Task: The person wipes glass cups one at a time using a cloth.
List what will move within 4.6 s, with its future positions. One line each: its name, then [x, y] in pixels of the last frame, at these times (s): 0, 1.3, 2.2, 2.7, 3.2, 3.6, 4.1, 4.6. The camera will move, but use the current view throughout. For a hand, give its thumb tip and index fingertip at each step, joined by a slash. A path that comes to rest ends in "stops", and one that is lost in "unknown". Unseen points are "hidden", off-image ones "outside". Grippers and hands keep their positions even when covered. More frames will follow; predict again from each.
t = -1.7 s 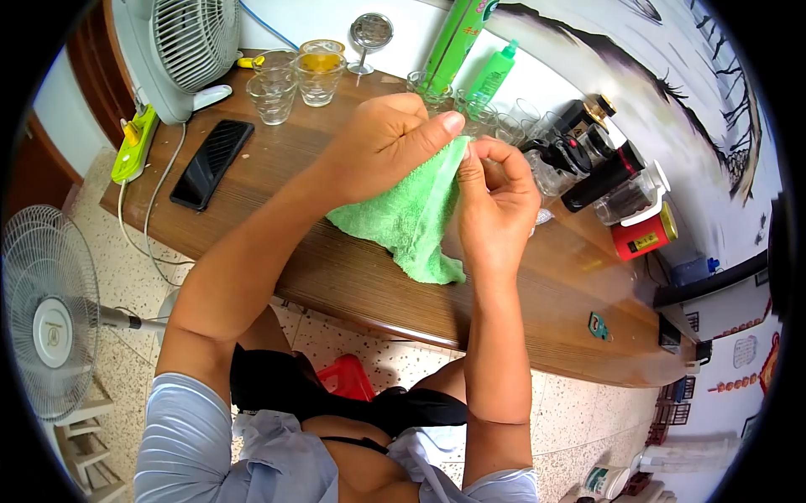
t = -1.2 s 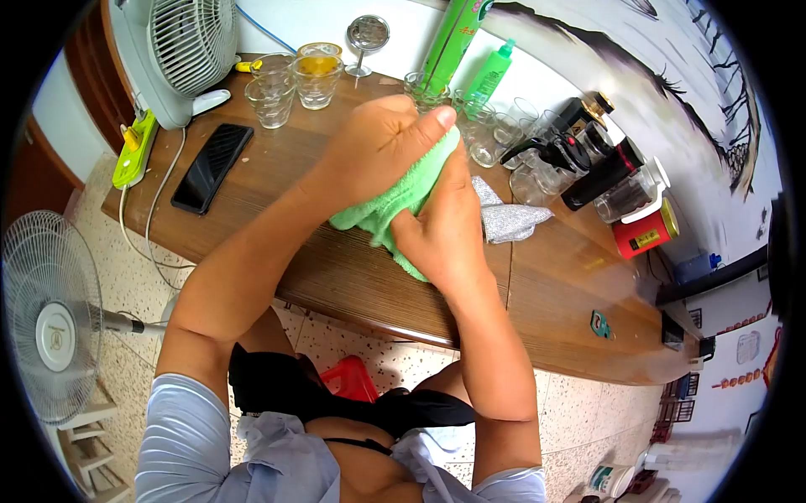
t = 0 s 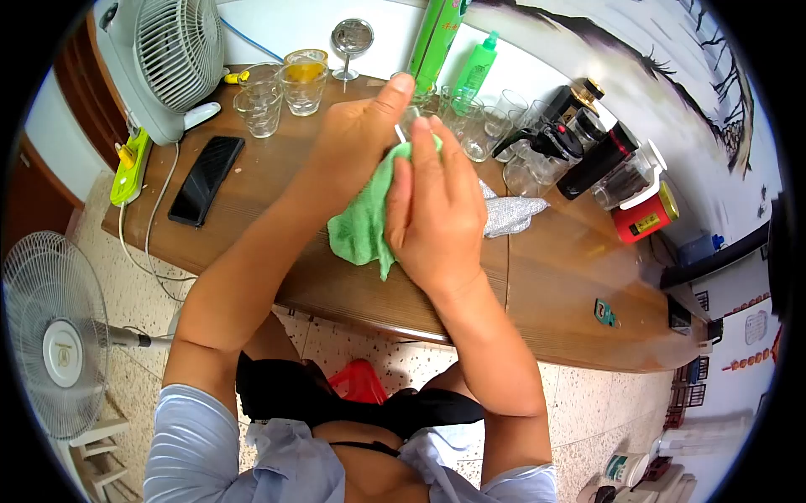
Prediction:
green cloth: [368, 216] [383, 230] [375, 233] [365, 224] [388, 227] [385, 201] [385, 229] [402, 223]
tall clear glass cup: [405, 128] hidden [401, 173] [388, 134] [385, 140] [382, 145] [392, 138] [444, 173]
left hand: [402, 80]/[404, 140] [438, 126]/[418, 152] [433, 111]/[417, 151] [377, 62]/[370, 120] [439, 127]/[419, 157] [388, 70]/[389, 121] [391, 69]/[390, 131] [463, 146]/[451, 160]
right hand: [408, 156]/[428, 118] [433, 147]/[442, 116] [418, 155]/[442, 120] [419, 152]/[417, 135] [455, 140]/[443, 123] [434, 144]/[403, 163] [400, 170]/[446, 120] [453, 138]/[418, 130]

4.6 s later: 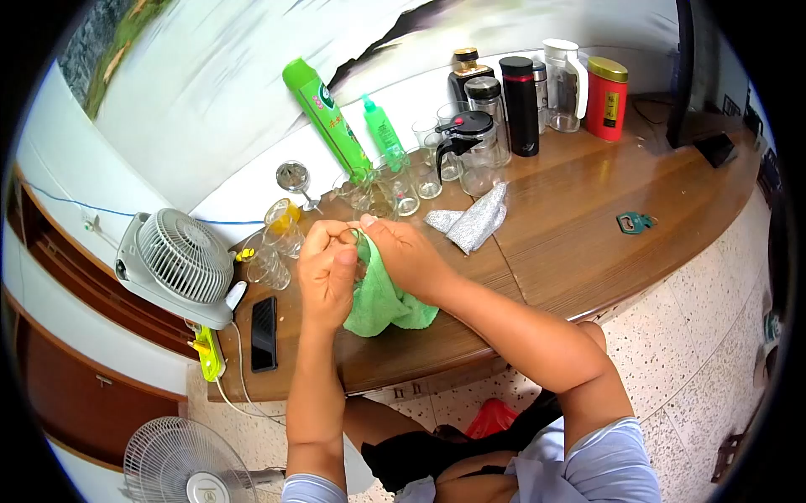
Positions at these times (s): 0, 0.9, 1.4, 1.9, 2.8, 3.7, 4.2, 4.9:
green cloth: [378, 296] [388, 291] [376, 284] [368, 286] [383, 299] [392, 310] [394, 306] [381, 305]
tall clear glass cup: [355, 258] [349, 251] [353, 238] [357, 227] [365, 256] [369, 258] hidden hidden
left hand: [343, 240]/[363, 242] [374, 244]/[356, 231] [331, 228]/[325, 236] [314, 219]/[337, 218] [323, 226]/[388, 217] [398, 262]/[383, 230] [333, 246]/[376, 234] [309, 226]/[385, 224]
right hand: [363, 221]/[349, 228] [353, 221]/[393, 226] [362, 226]/[382, 243] [360, 222]/[360, 232] [355, 242]/[363, 250] [360, 233]/[372, 240] [353, 248]/[362, 256] [354, 248]/[370, 263]

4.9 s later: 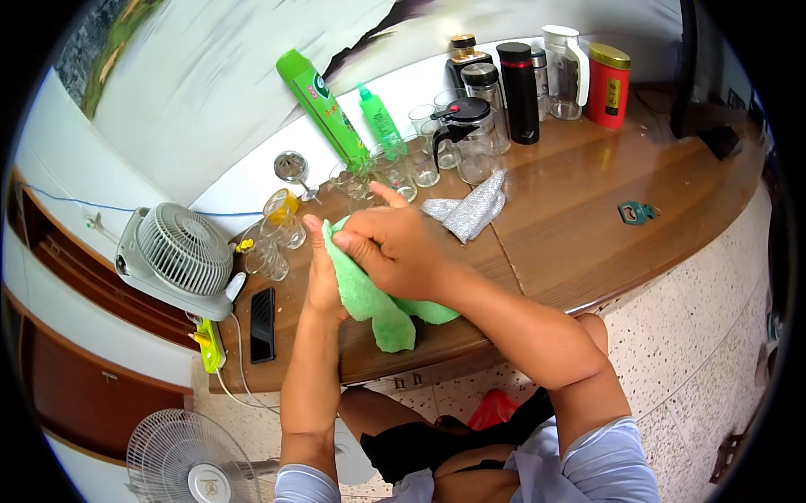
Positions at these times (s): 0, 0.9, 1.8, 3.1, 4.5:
tall clear glass cup: hidden hidden [365, 278] [374, 256] [379, 228]
left hand: [299, 217]/[378, 213] [332, 218]/[377, 212] [327, 214]/[344, 204] [332, 220]/[343, 211] [366, 228]/[379, 219]
right hand: [343, 238]/[360, 252] [345, 218]/[365, 229] [338, 241]/[350, 248] [352, 216]/[366, 232] [368, 190]/[373, 203]

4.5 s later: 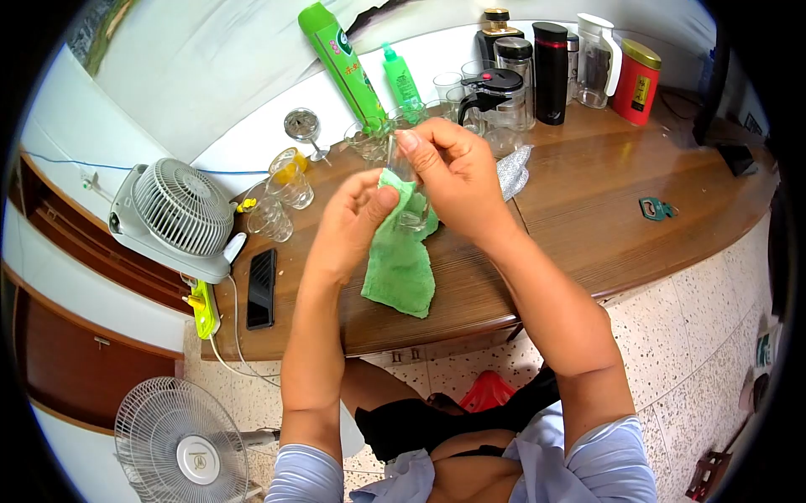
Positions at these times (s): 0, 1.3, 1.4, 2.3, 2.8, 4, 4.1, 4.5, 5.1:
green cloth: [398, 255] [412, 261] [416, 268] [381, 258] [396, 272] [402, 273] [411, 271] [415, 270] [417, 252]
tall clear glass cup: [408, 186] [404, 185] [408, 184] [386, 211] [393, 212] [398, 225] [406, 216] [401, 209] [407, 199]
left hand: [391, 186]/[403, 179] [380, 190]/[422, 175] [433, 226]/[430, 186] [329, 166]/[364, 159] [364, 219]/[367, 194] [362, 177]/[420, 172] [376, 179]/[424, 169] [374, 182]/[405, 194] [376, 183]/[412, 203]
right hand: [400, 144]/[403, 159] [401, 145]/[416, 163] [406, 138]/[417, 157] [376, 162]/[391, 180] [386, 158]/[397, 181] [380, 170]/[391, 184] [388, 159]/[399, 177] [388, 161]/[401, 182] [401, 152]/[408, 166]

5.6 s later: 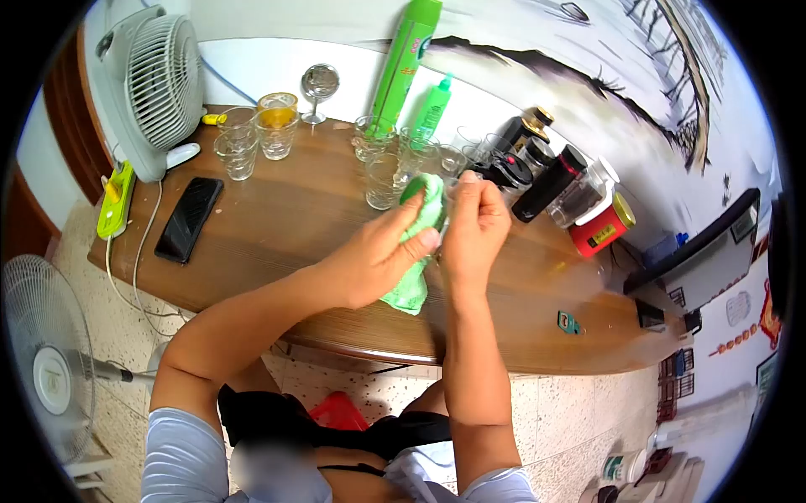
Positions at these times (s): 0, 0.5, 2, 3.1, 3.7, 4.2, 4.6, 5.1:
green cloth: [416, 251] [394, 184] [381, 280] [410, 271] [395, 264] [383, 274] [404, 279] [405, 278]
tall clear glass cup: [442, 220] hidden [386, 244] [423, 233] [399, 250] [385, 247] [434, 225] [411, 240]
left hand: [432, 236]/[424, 192] [372, 159]/[405, 182] [382, 164]/[417, 184] [412, 214]/[421, 184] [380, 176]/[413, 187] [382, 183]/[405, 195] [403, 202]/[400, 218] [408, 202]/[410, 202]
right hand: [468, 175]/[456, 205] [370, 217]/[378, 238] [420, 208]/[418, 221] [462, 180]/[450, 202] [432, 209]/[431, 224] [415, 212]/[424, 223] [463, 182]/[461, 200] [448, 187]/[445, 206]

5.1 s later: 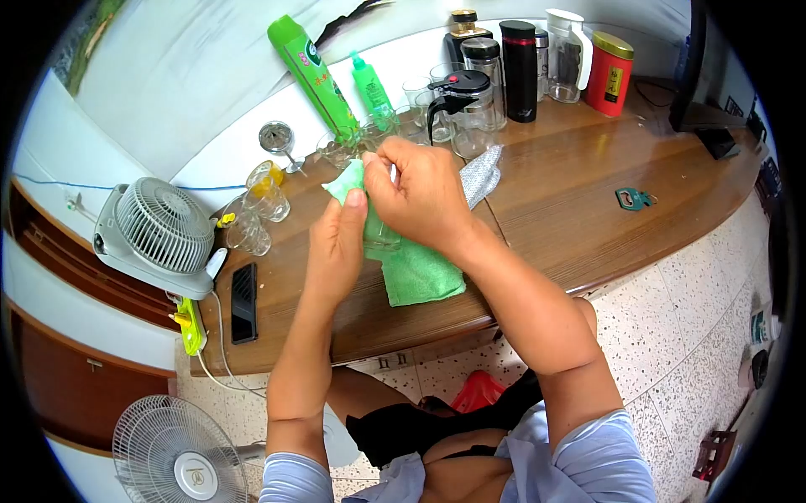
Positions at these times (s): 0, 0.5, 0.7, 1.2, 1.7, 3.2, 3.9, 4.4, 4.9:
green cloth: [405, 258] [404, 252] [411, 251] [407, 239] [412, 238] [377, 255] [392, 276] [345, 282] [390, 268]
tall clear glass cup: [382, 224] [395, 202] [401, 195] [388, 188] [388, 163] [370, 220] [375, 219] [386, 214] [397, 208]
left hand: [355, 195]/[372, 189] [369, 211]/[370, 233] [385, 213]/[387, 203] [363, 204]/[371, 185] [377, 202]/[395, 198] [330, 196]/[359, 187] [390, 237]/[383, 183] [283, 174]/[355, 178] [406, 264]/[391, 189]
right hand: [370, 161]/[387, 176] [395, 142]/[406, 160] [407, 135]/[416, 159] [402, 129]/[411, 153] [410, 119]/[422, 139] [366, 168]/[385, 181] [375, 154]/[390, 174] [328, 247]/[351, 247] [389, 142]/[400, 160]

